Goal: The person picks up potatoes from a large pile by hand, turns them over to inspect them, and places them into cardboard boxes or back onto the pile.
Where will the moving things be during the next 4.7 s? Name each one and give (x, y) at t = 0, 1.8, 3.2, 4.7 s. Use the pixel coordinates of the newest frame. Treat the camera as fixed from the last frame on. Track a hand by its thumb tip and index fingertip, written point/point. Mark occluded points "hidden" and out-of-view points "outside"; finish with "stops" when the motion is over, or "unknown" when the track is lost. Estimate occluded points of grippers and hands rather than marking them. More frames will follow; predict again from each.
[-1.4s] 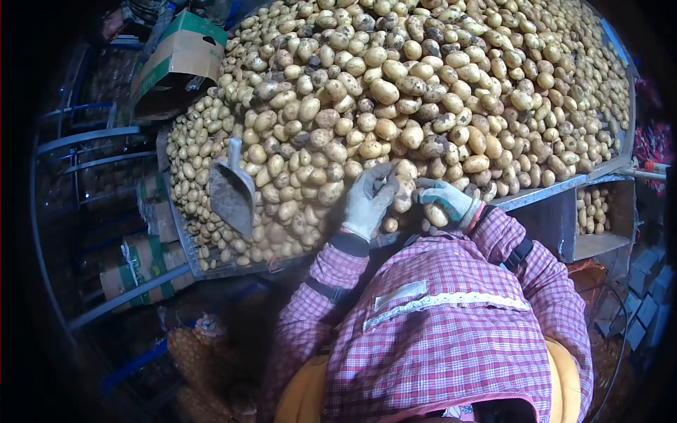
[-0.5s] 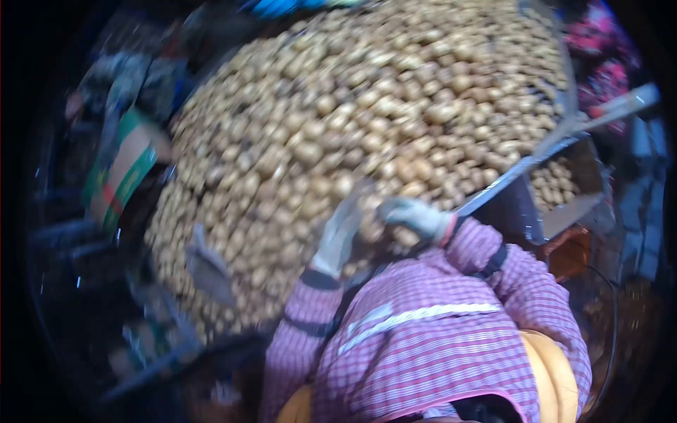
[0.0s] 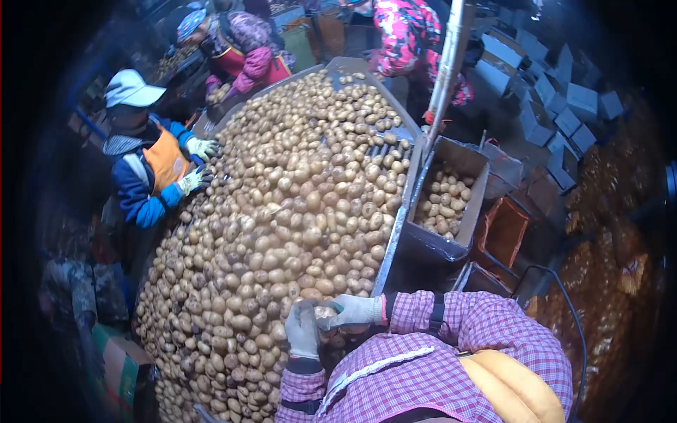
small oval potato: (354, 328) (340, 302) (322, 307) (363, 235)
left hand: (308, 308)/(313, 302) (260, 308)/(249, 296) (250, 314)/(228, 311) (250, 311)/(246, 306)
right hand: (321, 325)/(315, 315) (325, 300)/(318, 300) (298, 300)/(294, 303) (356, 219)/(351, 218)

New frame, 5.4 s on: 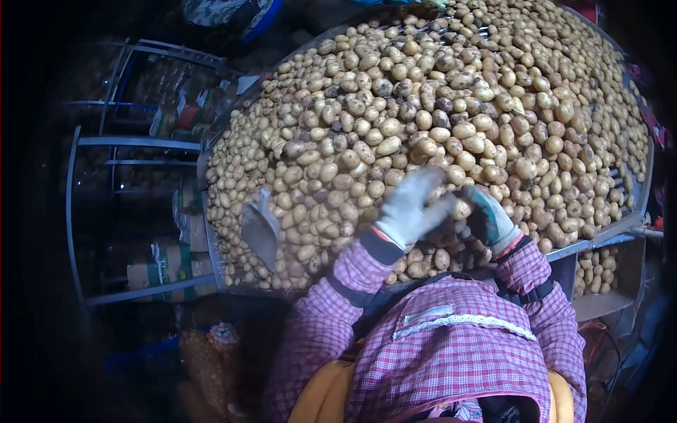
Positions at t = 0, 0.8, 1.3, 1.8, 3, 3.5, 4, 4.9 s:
small yellow potato: (460, 208) (471, 235) (484, 242) (469, 246) (476, 247) (611, 270) hidden hidden
long yellow potato: hidden hidden hidden hidden (460, 225) (599, 269) hidden hidden
left hand: (449, 199)/(437, 172) (362, 137)/(360, 118) (353, 140)/(347, 121) (367, 180)/(368, 160) (438, 209)/(447, 196) (450, 202)/(456, 195) (446, 205)/(453, 194) (540, 161)/(539, 154)
right hand: (469, 192)/(454, 194) (467, 222)/(459, 218) (476, 231)/(471, 224) (456, 230)/(450, 227) (473, 221)/(462, 229) (605, 272)/(608, 264) (523, 173)/(533, 156) (584, 166)/(565, 160)

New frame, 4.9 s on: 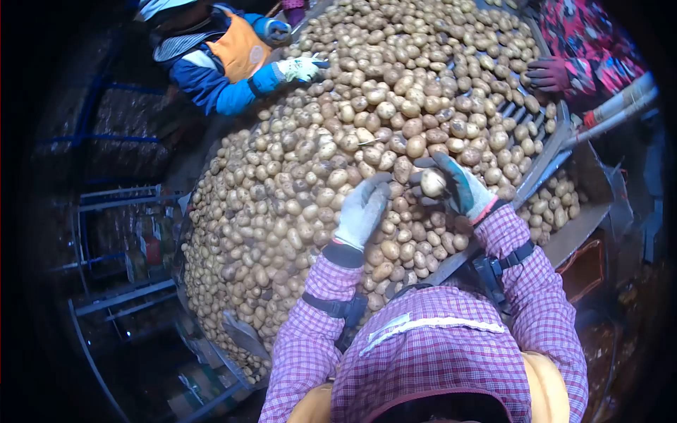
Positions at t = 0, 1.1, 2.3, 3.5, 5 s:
round pale potato: (433, 183) (474, 205) hidden hidden hidden
left hand: (386, 191)/(388, 180) (438, 231)/(435, 204) (307, 249)/(304, 235) (302, 289)/(295, 277) (338, 295)/(344, 285)
right hand: (438, 158)/(419, 164) (475, 183)/(460, 181) (570, 196)/(573, 181) (369, 267)/(364, 247) (343, 312)/(341, 287)

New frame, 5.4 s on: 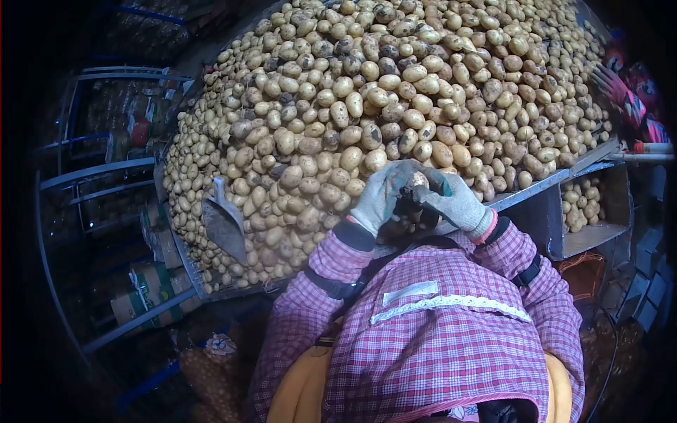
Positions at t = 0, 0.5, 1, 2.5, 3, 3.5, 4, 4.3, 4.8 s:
round dirt-stained potato: (417, 185) (422, 189) (427, 180) hidden hidden hidden hidden (459, 152) (448, 151)
left hand: (405, 173)/(412, 167) (418, 190)/(412, 167) (441, 180)/(433, 149) (450, 159)/(448, 132) (436, 140)/(452, 143) (443, 185)/(442, 146) (450, 182)/(438, 179) (444, 169)/(439, 151) (452, 167)/(437, 162)
right hand: (417, 193)/(411, 170) (424, 202)/(413, 179) (425, 187)/(411, 180) (451, 151)/(442, 150) (448, 156)/(440, 154) (455, 152)/(448, 151) (445, 157)/(446, 149) (468, 125)/(451, 134) (453, 147)/(448, 129)

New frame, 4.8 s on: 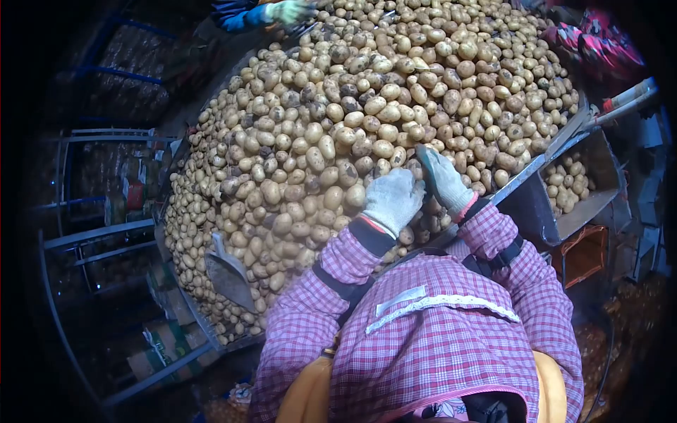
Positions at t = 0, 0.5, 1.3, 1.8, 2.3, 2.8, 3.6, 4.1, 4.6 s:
round dirt-stained potato: (417, 172) (408, 173) (407, 183) (401, 195) (405, 194) (410, 210) (423, 220) (430, 226) (503, 200)
left hand: (423, 185)/(409, 184) (420, 182)/(402, 161) (420, 199)/(400, 196) (406, 211)/(392, 211) (396, 213)/(393, 210) (410, 204)/(403, 190) (361, 205)/(354, 185) (409, 213)/(404, 190) (348, 178)/(348, 166)
right hand: (422, 166)/(414, 150) (422, 167)/(412, 154) (415, 183)/(409, 170) (407, 194)/(400, 184) (406, 179)/(394, 175) (403, 227)/(397, 194) (418, 213)/(406, 201) (414, 209)/(403, 196) (506, 173)/(493, 167)

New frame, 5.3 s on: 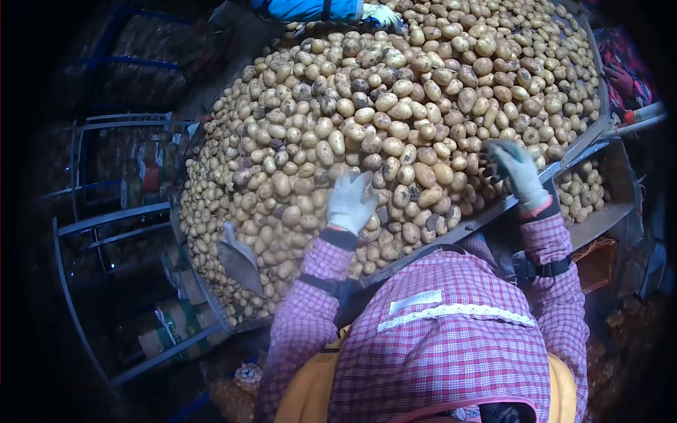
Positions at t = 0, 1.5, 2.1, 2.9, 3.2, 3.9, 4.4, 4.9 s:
pale oval potato: hidden (435, 156) (447, 145) (466, 96) (483, 82) (511, 113) (483, 128) (437, 191)
left hand: (372, 194)/(365, 173) (448, 166)/(425, 134) (418, 130)/(401, 106) (444, 35)/(418, 20) (490, 34)/(467, 16) (412, 37)/(395, 39) (342, 143)/(316, 124) (401, 167)/(376, 145)
right hand: (493, 148)/(485, 143) (423, 150)/(421, 136) (438, 126)/(429, 128) (465, 94)/(460, 81) (479, 75)/(474, 60) (512, 97)/(498, 96) (485, 119)/(471, 117) (437, 205)/(419, 183)

